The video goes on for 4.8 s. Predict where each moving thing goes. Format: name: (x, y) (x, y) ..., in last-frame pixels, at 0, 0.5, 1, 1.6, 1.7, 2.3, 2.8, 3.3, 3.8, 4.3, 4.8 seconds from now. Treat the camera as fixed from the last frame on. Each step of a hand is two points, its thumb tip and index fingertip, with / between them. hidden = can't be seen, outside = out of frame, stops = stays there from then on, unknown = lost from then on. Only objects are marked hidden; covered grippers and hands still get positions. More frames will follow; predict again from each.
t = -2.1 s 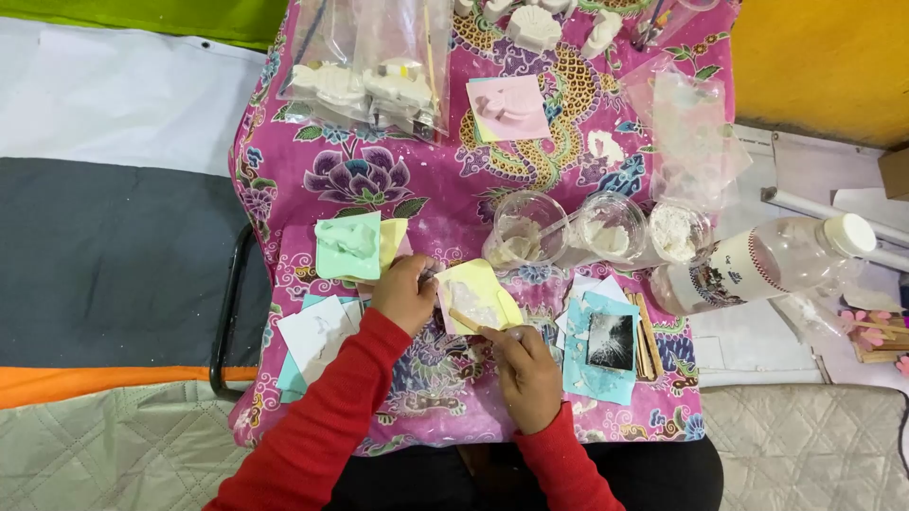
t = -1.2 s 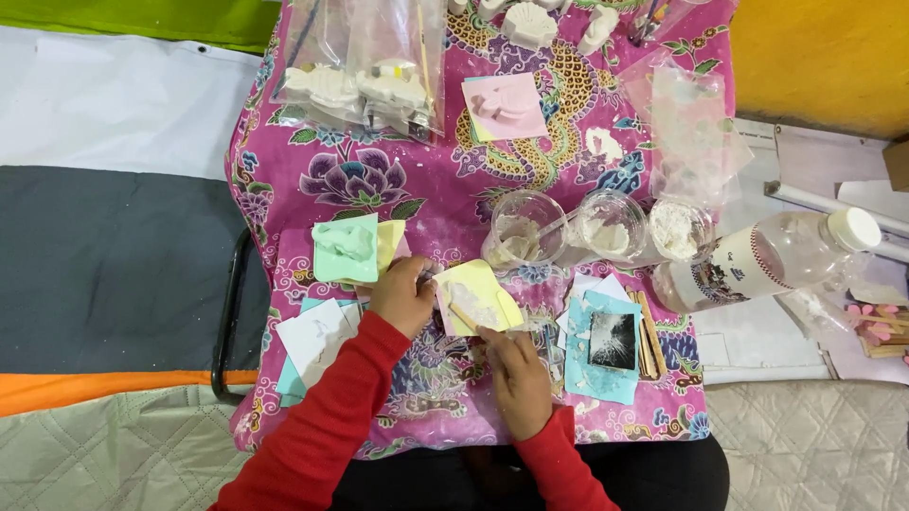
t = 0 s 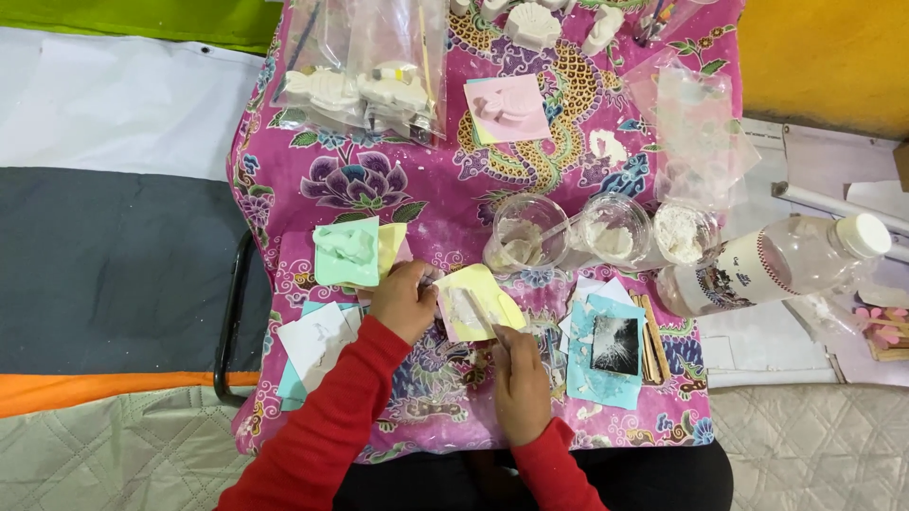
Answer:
wooden craft stick: (489, 322) (470, 301) (473, 308) (482, 306) (481, 306) (478, 332) (496, 329) (498, 333) (505, 329) (485, 317) (495, 333)
right hand: (500, 349)/(498, 331) (498, 318)/(488, 311) (503, 325)/(490, 320) (513, 324)/(498, 317) (511, 324)/(496, 318) (500, 362)/(490, 339) (516, 364)/(511, 346) (513, 370)/(511, 354) (528, 359)/(521, 339) (514, 343)/(501, 325) (517, 357)/(509, 340)

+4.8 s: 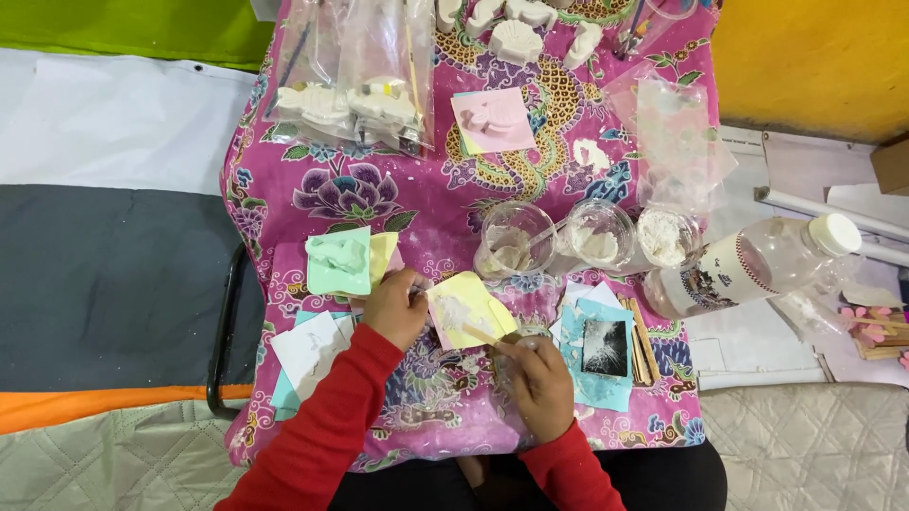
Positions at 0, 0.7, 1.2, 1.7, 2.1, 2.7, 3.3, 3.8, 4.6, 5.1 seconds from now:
wooden craft stick: (487, 338) (477, 333) (498, 329) (471, 333) (471, 336) (468, 339) (471, 331) (474, 312) (497, 341) (501, 337)
right hand: (509, 360)/(501, 344) (502, 355)/(494, 338) (521, 354)/(513, 337) (496, 364)/(486, 345) (497, 365)/(485, 347) (500, 372)/(483, 350) (493, 355)/(482, 338) (497, 340)/(488, 324) (526, 372)/(511, 347) (522, 365)/(514, 347)

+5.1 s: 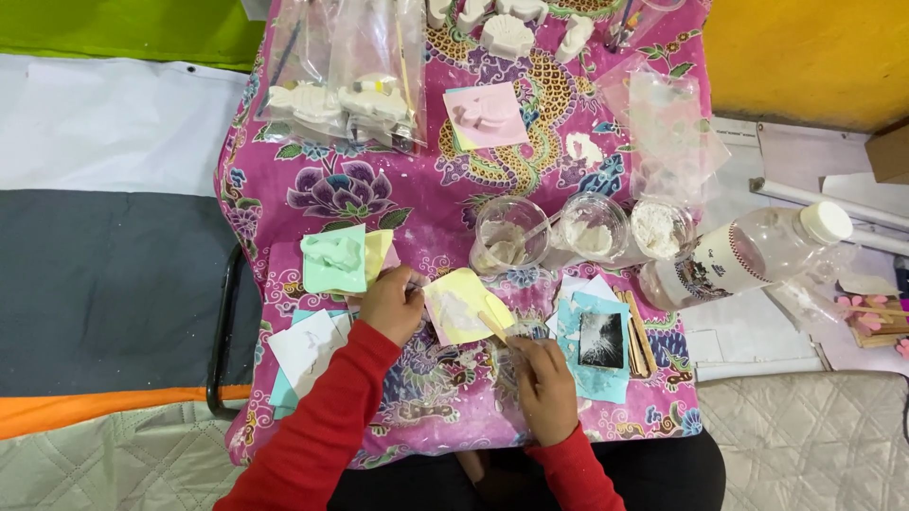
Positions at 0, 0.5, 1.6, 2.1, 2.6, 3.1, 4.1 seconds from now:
wooden craft stick: (497, 331) (486, 332) (477, 328) (476, 332) (459, 318) (455, 323) (466, 331)
right hand: (519, 358)/(511, 340) (508, 365)/(499, 346) (493, 352)/(497, 339) (500, 372)/(494, 350) (481, 361)/(475, 339) (481, 362)/(475, 345) (497, 370)/(491, 354)

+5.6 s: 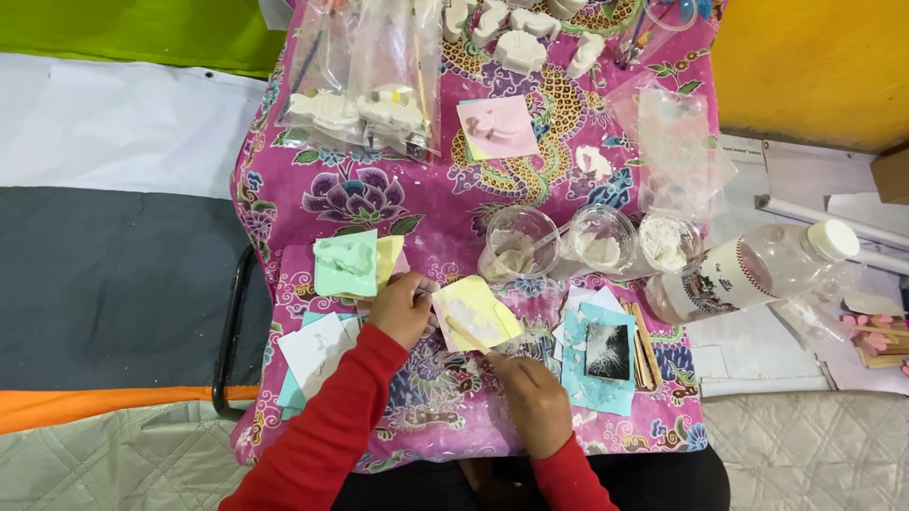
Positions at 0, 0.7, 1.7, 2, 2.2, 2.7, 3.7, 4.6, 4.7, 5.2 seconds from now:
right hand: (499, 370)/(495, 358) (507, 382)/(500, 368) (497, 370)/(491, 350) (496, 367)/(489, 347) (497, 376)/(489, 356) (497, 374)/(490, 356) (511, 370)/(502, 353) (524, 368)/(517, 357) (529, 360)/(519, 351) (529, 327)/(512, 331)

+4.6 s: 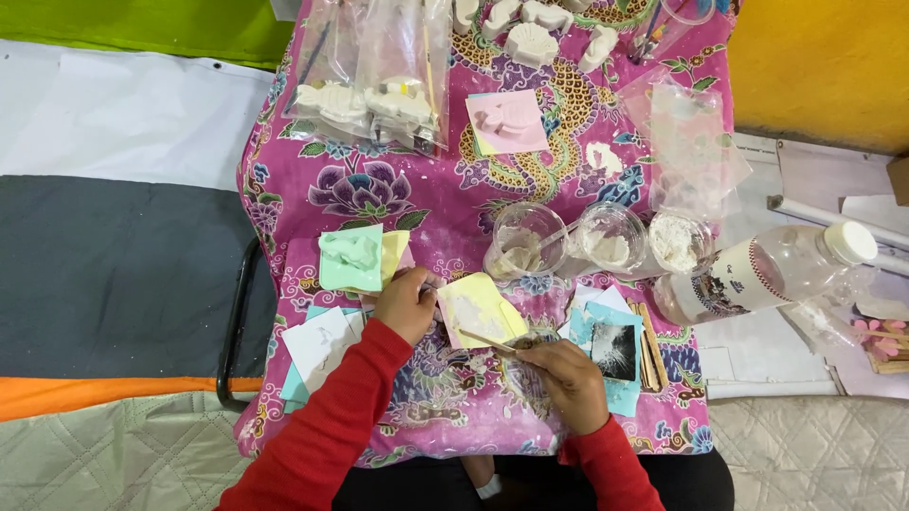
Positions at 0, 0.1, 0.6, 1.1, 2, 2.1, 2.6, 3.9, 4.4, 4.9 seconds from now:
wooden craft stick: (487, 341) (485, 342) (484, 330) (482, 321) (470, 346) (478, 339) (469, 344) (474, 343) (476, 347) (474, 340)
right hand: (529, 366)/(522, 355) (534, 358)/(524, 348) (534, 325)/(517, 328) (522, 320)/(511, 318) (489, 392)/(493, 370) (494, 388)/(501, 365) (498, 395)/(493, 370) (507, 387)/(502, 363) stops

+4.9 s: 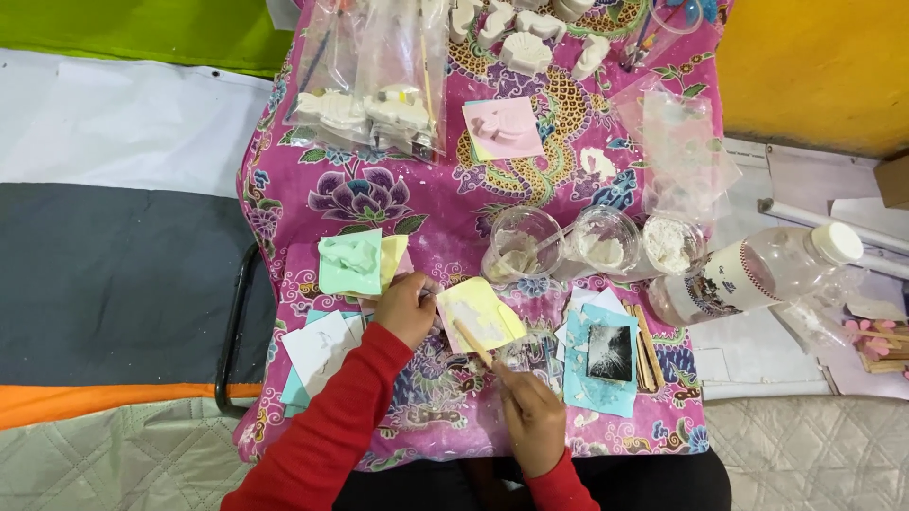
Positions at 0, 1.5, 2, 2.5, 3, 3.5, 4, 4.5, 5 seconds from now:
wooden craft stick: (473, 342) (473, 326) (466, 337) (464, 328) (492, 341) (498, 332) (472, 349) (517, 341) (484, 327)
right hand: (503, 386)/(498, 365) (491, 365)/(489, 345) (503, 377)/(488, 357) (500, 360)/(488, 342) (527, 371)/(520, 355) (529, 370)/(522, 352) (501, 384)/(494, 364) (549, 379)/(541, 363) (519, 360)/(507, 343)

